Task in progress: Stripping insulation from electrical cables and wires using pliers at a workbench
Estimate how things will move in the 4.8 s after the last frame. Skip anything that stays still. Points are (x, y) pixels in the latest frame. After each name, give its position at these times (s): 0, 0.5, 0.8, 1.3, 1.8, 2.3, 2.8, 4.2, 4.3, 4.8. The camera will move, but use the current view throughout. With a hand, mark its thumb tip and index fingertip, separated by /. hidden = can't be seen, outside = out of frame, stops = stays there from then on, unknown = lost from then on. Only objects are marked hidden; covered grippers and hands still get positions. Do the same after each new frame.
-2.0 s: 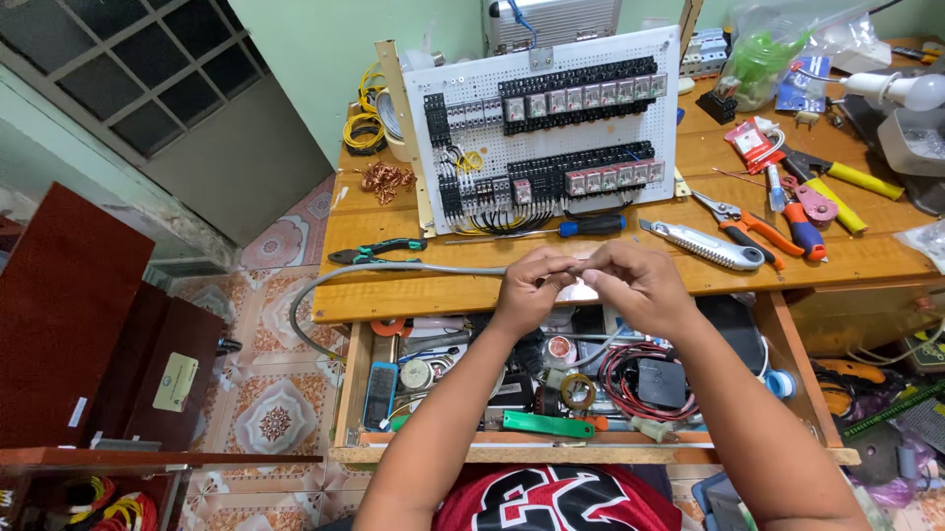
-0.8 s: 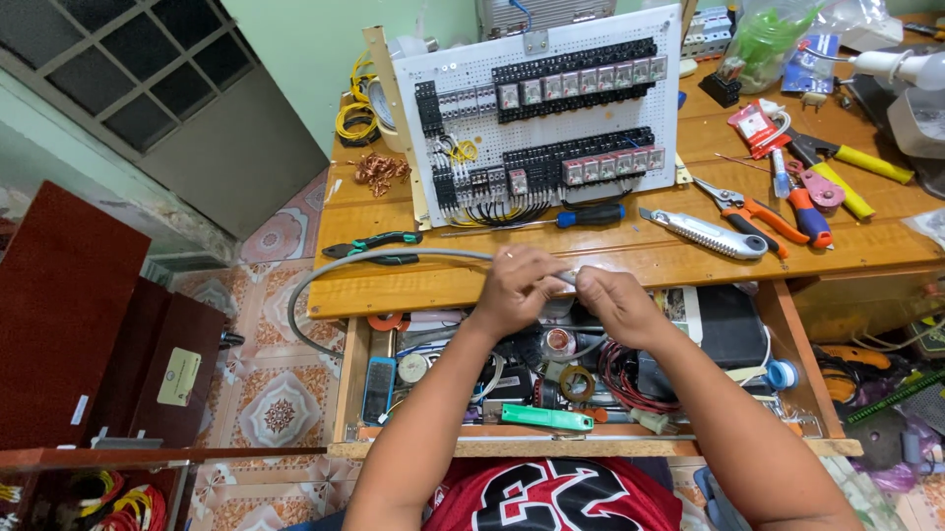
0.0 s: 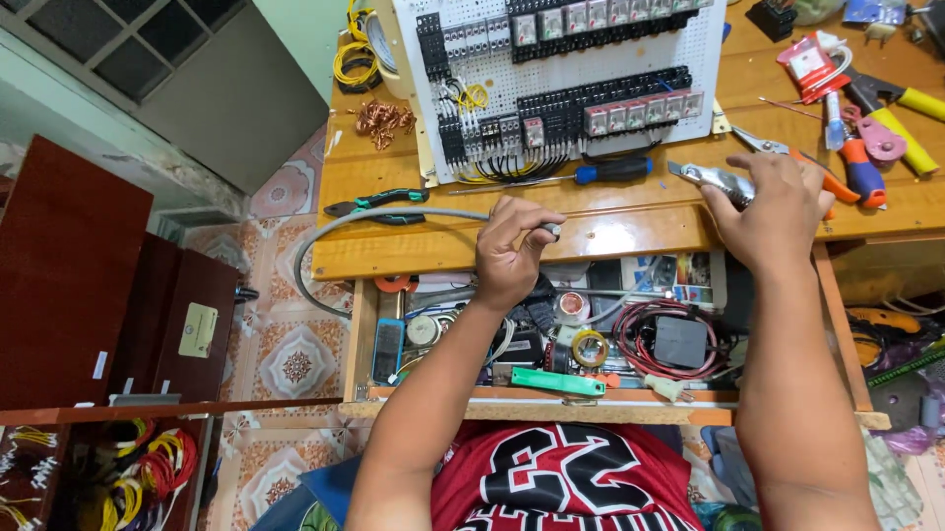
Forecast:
white and silver utility knife: (727, 183) (716, 172) (640, 239) (614, 247) (611, 247) (636, 251) (637, 242) (637, 241) (637, 240) (624, 249)
left hand: (552, 231)/(562, 222) (575, 244)/(574, 230) (578, 240)/(576, 225) (569, 239)/(567, 217) (572, 237)/(564, 211) (585, 247)/(581, 222) (580, 243)/(572, 223) (563, 242)/(565, 224) stops
right hand: (707, 189)/(730, 164) (714, 188)/(725, 161) (627, 251)/(614, 215) (617, 252)/(590, 221) (604, 253)/(582, 219) (590, 247)/(595, 229) (601, 236)/(605, 231) (648, 244)/(605, 224) (643, 242)/(611, 220) (633, 267)/(601, 229)

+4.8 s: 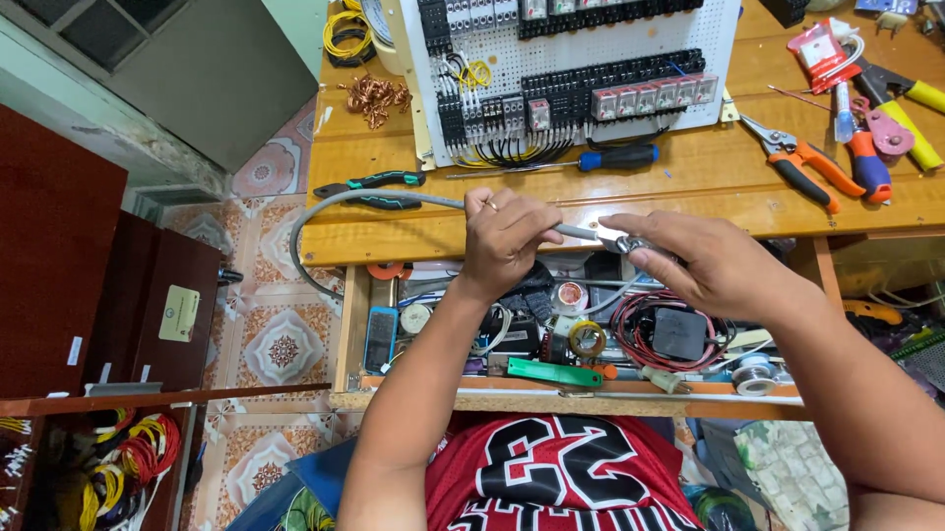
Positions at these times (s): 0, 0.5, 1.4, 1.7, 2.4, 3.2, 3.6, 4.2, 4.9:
white and silver utility knife: (632, 245) (628, 251) (613, 247) (613, 242) (623, 244) (732, 195) stops
right hand: (637, 262)/(605, 221) (637, 267)/(601, 225) (624, 259)/(598, 230) (618, 250)/(598, 221) (632, 243)/(603, 223) (680, 204)/(697, 187) (637, 231)/(642, 206) (576, 256)/(587, 257) (583, 237)/(601, 261)

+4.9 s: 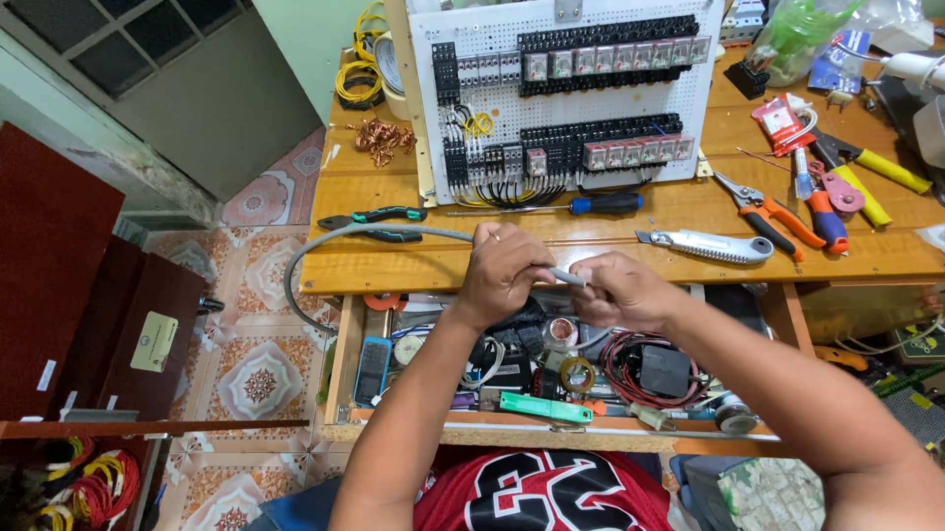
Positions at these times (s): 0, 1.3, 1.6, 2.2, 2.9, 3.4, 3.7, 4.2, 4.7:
left hand: (562, 282)/(555, 270) (572, 279)/(578, 285) (570, 275)/(571, 270) (587, 305)/(590, 305) (589, 289)/(599, 294) (582, 276)/(574, 252) (576, 267)/(577, 250) (581, 275)/(581, 252) (580, 263)/(571, 266)
right hand: (577, 275)/(594, 298) (583, 282)/(598, 303) (581, 287)/(569, 259) (594, 290)/(587, 296) (584, 261)/(579, 265) (603, 258)/(581, 258) (588, 274)/(580, 263) (584, 274)/(581, 260) (581, 271)/(579, 263)

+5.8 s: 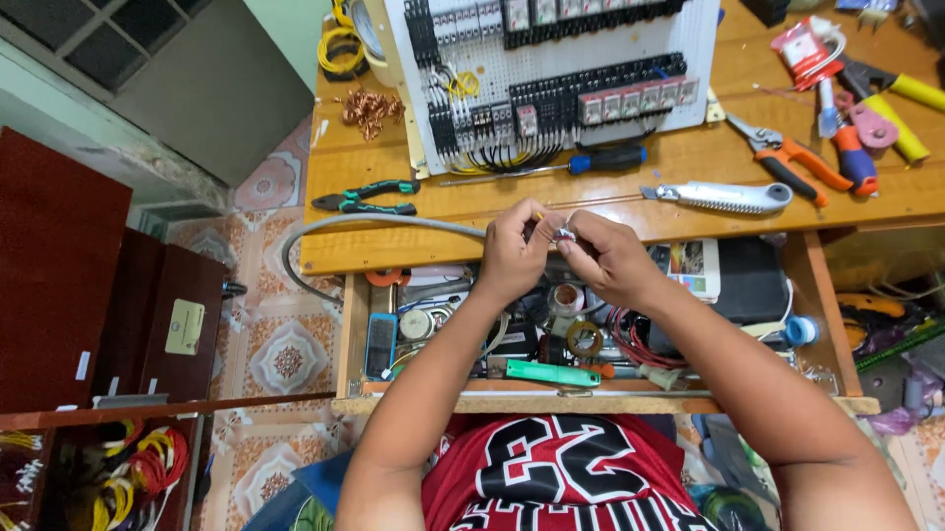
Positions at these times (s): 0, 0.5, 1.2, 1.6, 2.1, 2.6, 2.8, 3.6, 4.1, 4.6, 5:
left hand: (560, 212)/(550, 225) (561, 224)/(555, 237) (550, 231)/(585, 238) (542, 236)/(573, 252) (552, 233)/(573, 245) (541, 215)/(564, 234) (540, 217)/(561, 232) (548, 220)/(568, 238) (577, 243)/(564, 222) (559, 212)/(556, 213) (545, 206)/(549, 208)
right hand: (561, 242)/(570, 245) (554, 262)/(570, 264) (569, 245)/(576, 257) (569, 255)/(567, 260) (565, 251)/(569, 257) (559, 237)/(558, 237) (561, 232)/(561, 249) (569, 233)/(554, 226) (577, 230)/(569, 222) (573, 227)/(569, 213) (576, 226)/(575, 205)

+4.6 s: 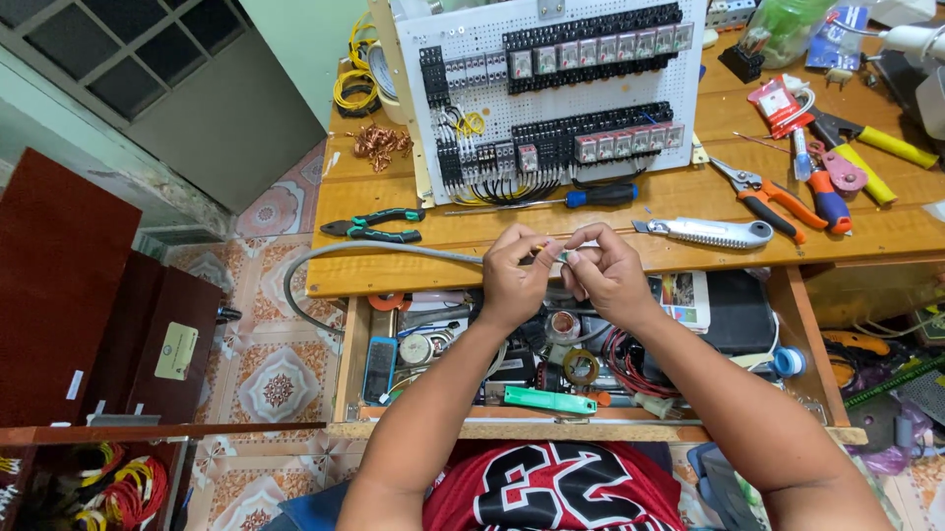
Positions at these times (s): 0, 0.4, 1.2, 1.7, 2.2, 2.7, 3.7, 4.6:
grey multi-core cable: (381, 245) (381, 246) (382, 243) (376, 244) (367, 240) (381, 239) (360, 249) (410, 274)
left hand: (558, 242)/(555, 243) (545, 236)/(548, 238) (570, 267)/(564, 263) (546, 235)/(544, 233) (527, 227)/(522, 221) (560, 274)/(557, 254) (483, 215)/(494, 223) (342, 206)/(376, 231)
right hand: (571, 257)/(567, 244) (573, 255)/(573, 237) (565, 261)/(562, 293) (553, 263)/(562, 286) (546, 282)/(556, 298) (551, 278)/(548, 299) (516, 339)/(531, 351) (413, 292)/(414, 296)

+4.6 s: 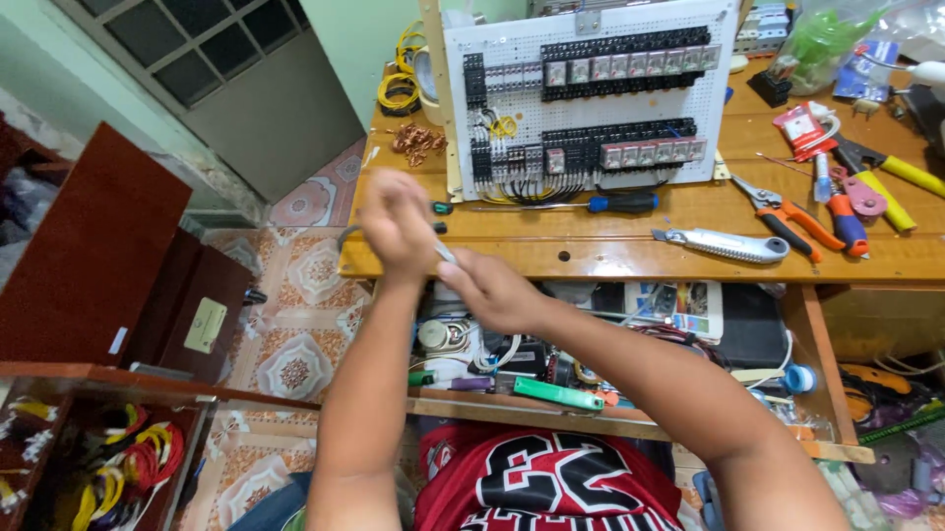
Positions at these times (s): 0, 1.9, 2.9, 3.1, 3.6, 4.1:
grey multi-core cable: (443, 252) (526, 334) (602, 354) (594, 326) (469, 347) (332, 363)
left hand: (390, 181)/(417, 207) (99, 200)/(121, 210) (439, 342)/(425, 351) (434, 343)/(441, 341) (443, 372)/(454, 361) (303, 288)/(295, 273)

